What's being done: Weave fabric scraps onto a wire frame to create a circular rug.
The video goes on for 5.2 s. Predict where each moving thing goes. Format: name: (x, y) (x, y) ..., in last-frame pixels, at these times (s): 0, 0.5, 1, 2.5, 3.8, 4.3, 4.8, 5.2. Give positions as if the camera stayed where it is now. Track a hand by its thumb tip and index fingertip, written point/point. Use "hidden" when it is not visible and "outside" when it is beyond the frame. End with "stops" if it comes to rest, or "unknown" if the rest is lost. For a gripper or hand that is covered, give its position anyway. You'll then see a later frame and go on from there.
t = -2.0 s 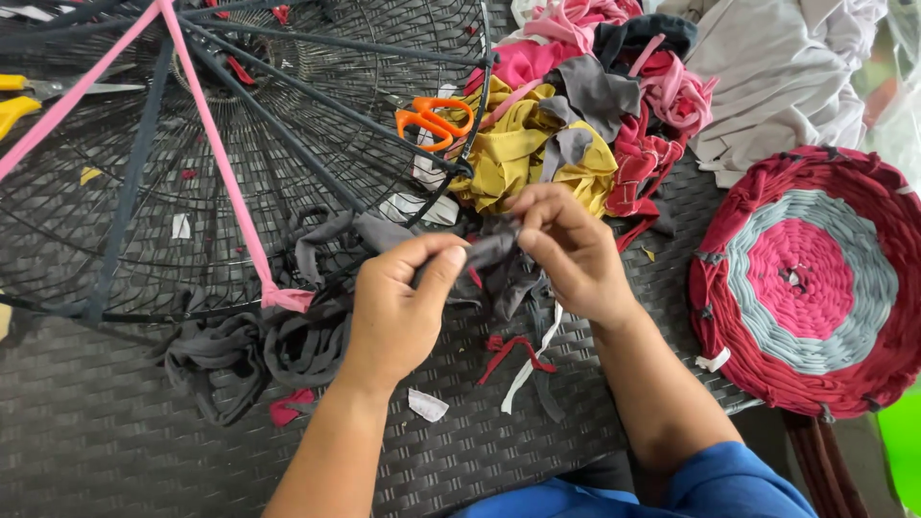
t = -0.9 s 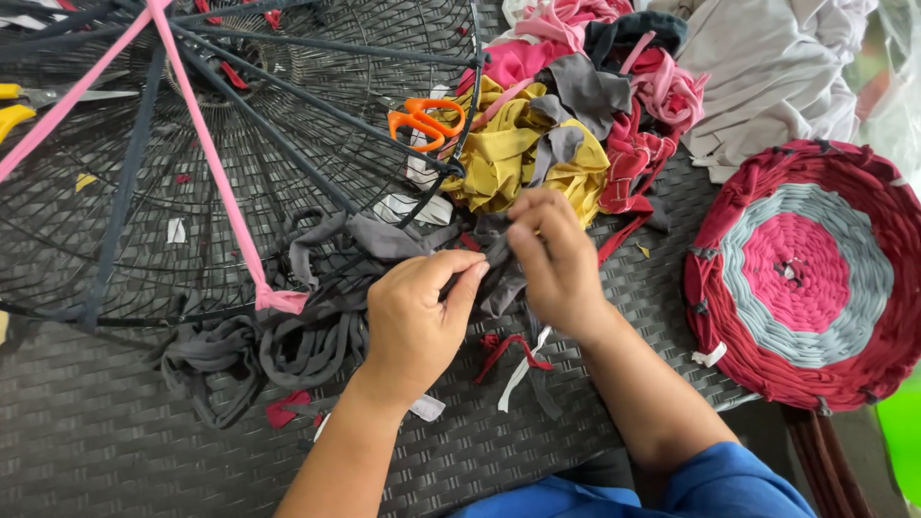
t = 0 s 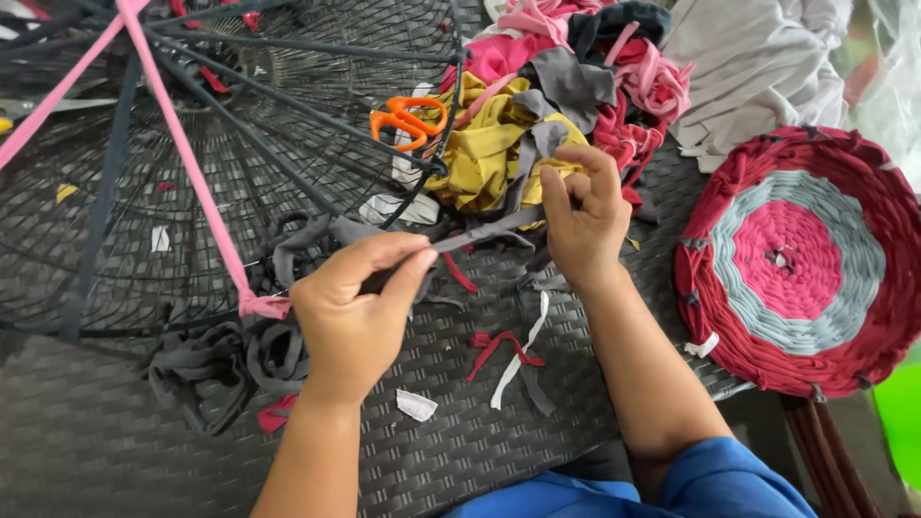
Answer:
long grey fabric strip: (489, 230) (488, 236) (482, 239) (464, 214) (493, 254) (434, 211) (474, 218) (501, 209)
left hand: (427, 254)/(427, 244) (424, 255)/(427, 249) (449, 259)/(466, 269) (468, 249)/(482, 266) (471, 280)/(438, 221) (453, 289)/(448, 222) (473, 270)/(479, 289) (503, 295)/(496, 302)
right hand: (544, 172)/(560, 151) (538, 174)/(552, 156) (514, 188)/(492, 205) (473, 200)/(428, 228) (543, 37)/(498, 30) (399, 214)/(409, 230) (487, 54)/(466, 48) (508, 36)/outside

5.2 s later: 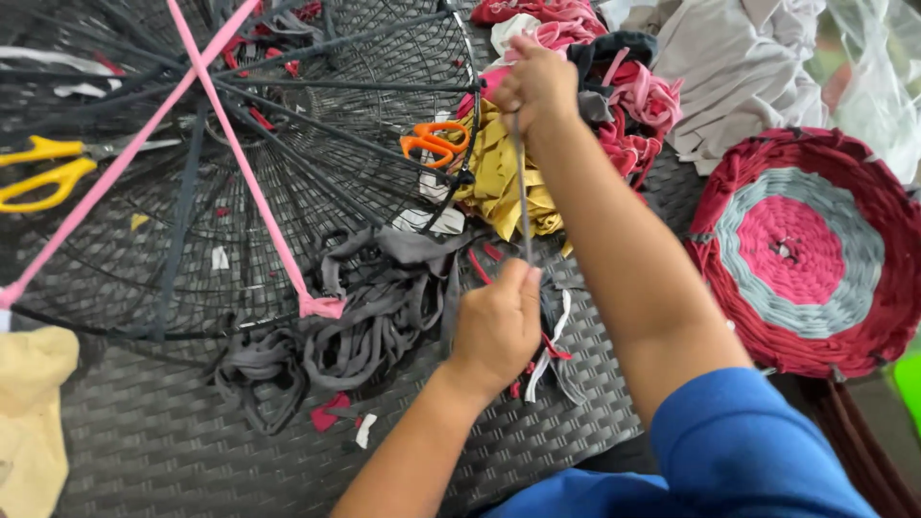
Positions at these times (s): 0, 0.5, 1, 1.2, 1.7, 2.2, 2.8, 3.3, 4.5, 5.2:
long grey fabric strip: (524, 209) (540, 202) (463, 244) (452, 241) (496, 217) (538, 203) (503, 203) (494, 219) (578, 205) (484, 215)
left hand: (535, 278)/(528, 286) (529, 288)/(524, 296) (474, 261)/(436, 199) (459, 254)/(455, 214) (497, 256)/(509, 271) (551, 292)/(539, 318) (497, 254)/(466, 201) (510, 251)/(493, 277) (572, 308)/(559, 319) (495, 258)/(507, 251)
right hand: (520, 61)/(516, 31) (573, 12)/(559, 1) (454, 150)/(419, 185) (455, 143)/(425, 173) (516, 74)/(521, 124) (563, 19)/(547, 46) (503, 79)/(499, 105) (527, 65)/(535, 112) (632, 18)/(609, 33) (473, 121)/(457, 153)

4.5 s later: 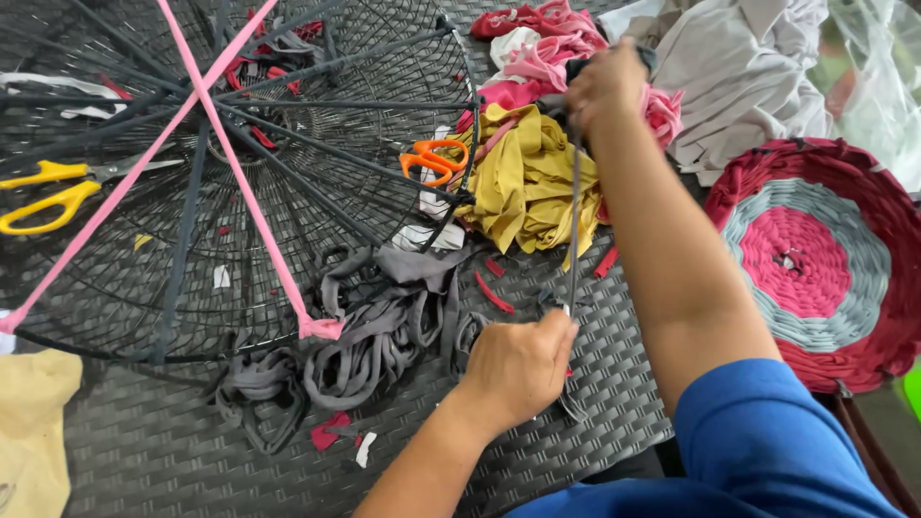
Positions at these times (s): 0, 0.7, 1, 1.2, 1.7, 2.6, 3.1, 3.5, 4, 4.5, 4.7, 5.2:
long grey fabric strip: (576, 223) (480, 238) (493, 240) (497, 234) (506, 227) (455, 258) (551, 240) (468, 247) (467, 252) (480, 257) (533, 256) (513, 261)
left hand: (569, 331)/(556, 341) (492, 280)/(504, 272) (484, 273)/(507, 277) (485, 278)/(497, 266) (514, 299)/(525, 306) (464, 273)/(474, 275) (522, 299)/(517, 324) (462, 274)/(470, 304) (458, 277)/(472, 297) (495, 293)/(488, 308) (506, 301)/(498, 322) (483, 289)/(477, 311)
right hand: (628, 33)/(604, 50) (466, 146)/(451, 178) (502, 112)/(499, 124) (534, 83)/(501, 103) (551, 53)/(507, 65) (446, 259)/(450, 282) (612, 119)/(601, 150) (536, 170)/(468, 203) (474, 275)/(465, 286) (521, 218)/(516, 251) (586, 172)/(586, 197) (543, 195)/(579, 152)

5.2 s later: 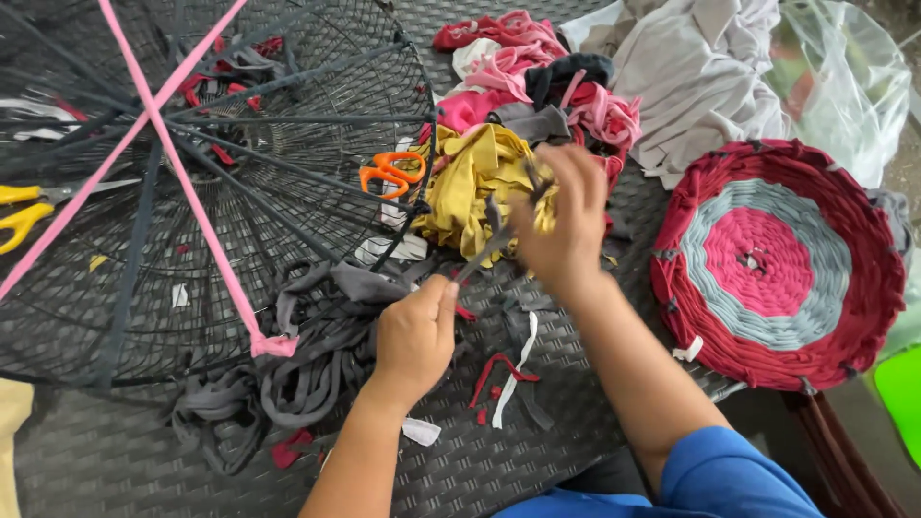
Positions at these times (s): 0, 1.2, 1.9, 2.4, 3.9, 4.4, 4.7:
long grey fabric strip: (482, 259) (490, 252) (508, 263) (500, 248) (509, 265) (487, 264) (483, 270)
left hand: (454, 288)/(449, 310) (448, 293)/(443, 310) (475, 304)/(460, 326) (454, 294)/(452, 320) (496, 321)/(475, 340) (464, 300)/(446, 329) (478, 306)/(467, 295)
right hand: (510, 193)/(541, 149) (533, 175)/(544, 168) (571, 168)/(575, 148) (446, 289)/(426, 257) (566, 172)/(559, 155) (517, 188)/(531, 170) (501, 252)/(451, 235)

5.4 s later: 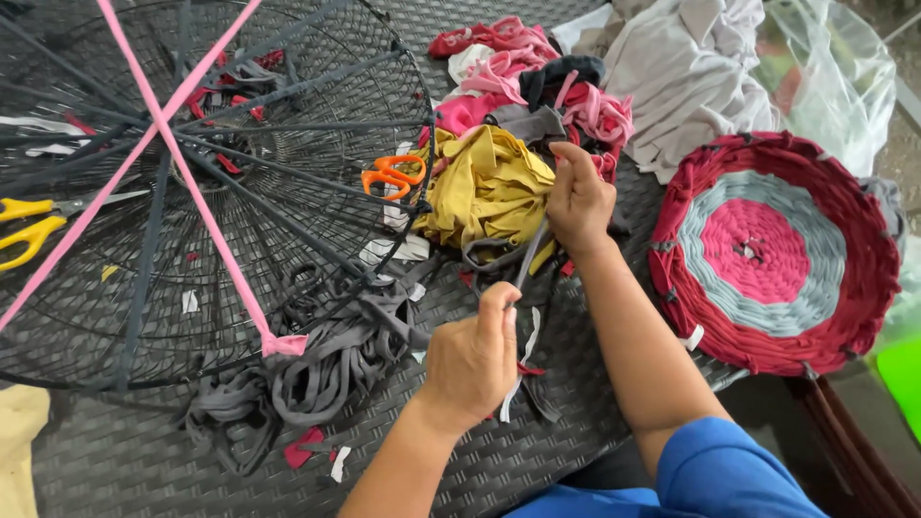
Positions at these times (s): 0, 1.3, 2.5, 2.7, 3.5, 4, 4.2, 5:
long grey fabric strip: (525, 262) (530, 264) (509, 263) (472, 265) (465, 282) (435, 257) (467, 285) (472, 280)
left hand: (508, 312)/(512, 289) (512, 318)/(518, 301) (490, 311)/(492, 288) (423, 290)/(413, 270) (460, 300)/(474, 299) (341, 260)/(370, 267) (461, 282)/(477, 297) (473, 302)/(471, 333)
right hand: (566, 164)/(557, 148) (563, 155)/(558, 156) (528, 179)/(521, 174) (501, 208)/(489, 203) (462, 245)/(452, 219) (496, 214)/(506, 217) (454, 255)/(445, 226) (491, 221)/(484, 204)

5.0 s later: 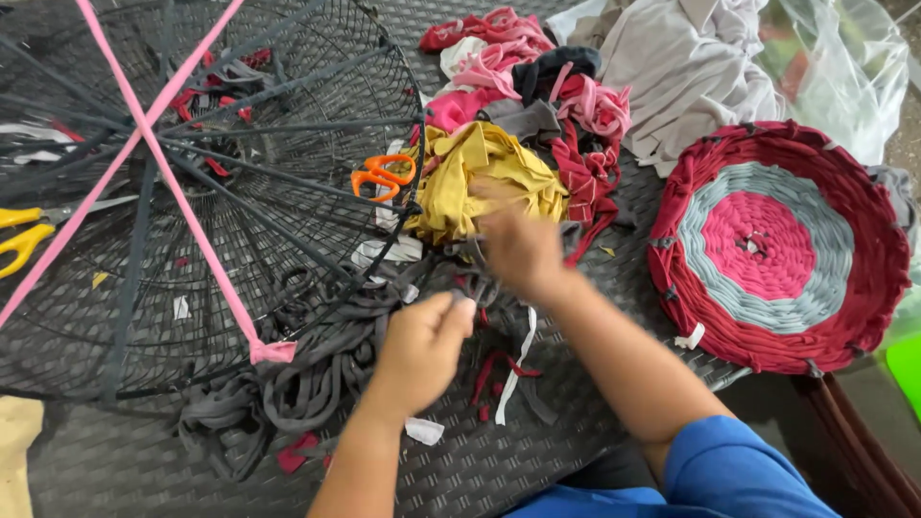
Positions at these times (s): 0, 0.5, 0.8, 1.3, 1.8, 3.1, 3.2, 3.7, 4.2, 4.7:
long grey fabric strip: (468, 285) (451, 280) (456, 286) (455, 280) (414, 261) (432, 300) (420, 303) (387, 333) (376, 299) (372, 289)
left hand: (468, 308)/(467, 340) (441, 288)/(475, 307) (416, 292)/(439, 324) (458, 300)/(460, 342) (428, 283)/(448, 292) (396, 274)/(444, 298) (371, 267)/(426, 295) (370, 337)/(380, 308) (440, 314)/(427, 323) (398, 306)/(397, 302)
right hand: (487, 223)/(479, 206) (453, 272)/(432, 236) (535, 169)/(540, 136) (469, 262)/(461, 249) (437, 283)/(425, 257) (432, 317)/(407, 279) (418, 337)/(407, 279) (397, 328)/(382, 294) (405, 325)/(389, 295) (539, 136)/(521, 120)

